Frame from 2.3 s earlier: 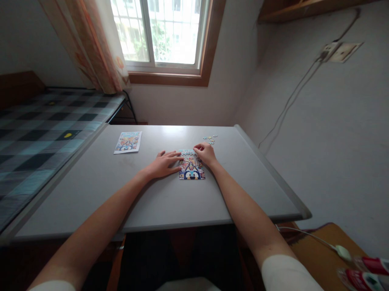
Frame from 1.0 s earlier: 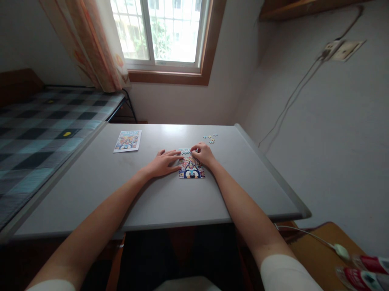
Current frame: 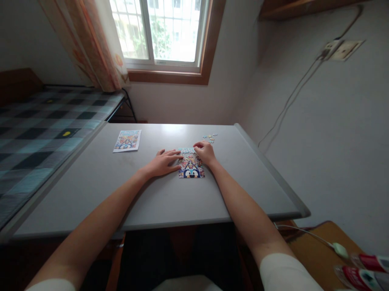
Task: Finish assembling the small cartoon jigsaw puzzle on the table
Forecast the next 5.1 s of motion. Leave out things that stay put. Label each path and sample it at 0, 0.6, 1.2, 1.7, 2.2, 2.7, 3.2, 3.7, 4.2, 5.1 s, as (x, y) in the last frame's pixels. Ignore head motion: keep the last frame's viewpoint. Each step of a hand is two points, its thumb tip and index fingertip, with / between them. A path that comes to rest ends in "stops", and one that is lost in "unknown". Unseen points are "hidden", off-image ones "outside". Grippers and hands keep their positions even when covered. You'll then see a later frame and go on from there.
right hand: (196, 148)/(193, 148) (194, 149)/(193, 148) (193, 150)/(193, 147) (194, 151)/(192, 148) (194, 146)/(192, 148) (192, 151)/(191, 150) (193, 150)/(191, 149) (193, 150)/(191, 149) (192, 150)/(191, 149) (197, 143)/(201, 138)

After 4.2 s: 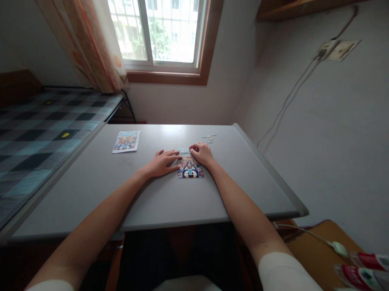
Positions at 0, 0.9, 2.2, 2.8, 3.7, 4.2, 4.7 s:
pale patterned jigsaw piece: (210, 142) hidden (210, 143) (208, 143) (208, 144) (186, 148) (183, 153)
right hand: (191, 150)/(189, 150) (195, 143)/(200, 138) (211, 145)/(211, 141) (210, 146)/(209, 142) (210, 145)/(210, 144) (189, 147)/(187, 147) (186, 153)/(183, 153)

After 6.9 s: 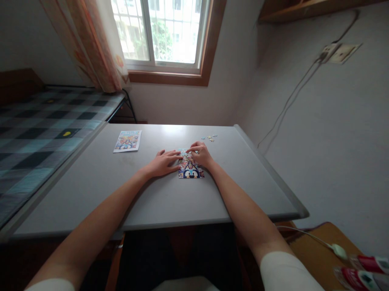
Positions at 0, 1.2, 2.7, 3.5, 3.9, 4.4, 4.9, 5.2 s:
small blue jigsaw piece: (203, 138) (203, 138) (203, 138) (203, 141) (205, 142) (207, 142) (195, 145) (190, 149)
right hand: (192, 152)/(185, 153) (198, 148)/(198, 143) (215, 139)/(215, 132) (204, 145)/(201, 143) (204, 145)/(204, 144) (206, 145)/(207, 141) (195, 145)/(194, 144) (190, 150)/(188, 149)

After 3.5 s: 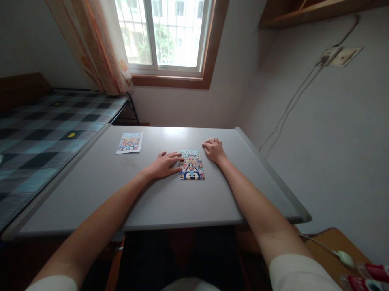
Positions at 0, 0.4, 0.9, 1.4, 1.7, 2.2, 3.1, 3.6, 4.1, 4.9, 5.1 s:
small blue jigsaw piece: (204, 143) (205, 144) (207, 144) (196, 147) (191, 151) (189, 153) stops
right hand: (205, 147)/(202, 145) (205, 147)/(205, 146) (207, 147)/(208, 143) (196, 147)/(195, 146) (191, 151)/(190, 151) (191, 153)/(189, 152) (190, 154)/(188, 153) (190, 153)/(189, 153) (189, 155)/(189, 154) (189, 155)/(188, 155) (192, 153)/(191, 153)

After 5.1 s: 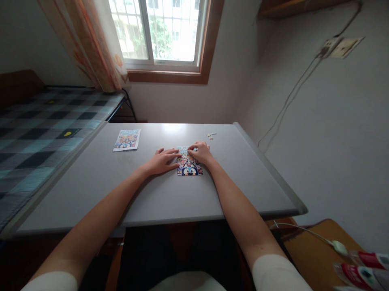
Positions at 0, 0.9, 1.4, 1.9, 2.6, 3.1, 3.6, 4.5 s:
blue and white jigsaw piece: (214, 134) (214, 134) (218, 137) (209, 141) (193, 147) (194, 146) (195, 146) (192, 150)
right hand: (190, 149)/(188, 150) (216, 138)/(212, 133) (218, 138)/(217, 137) unknown

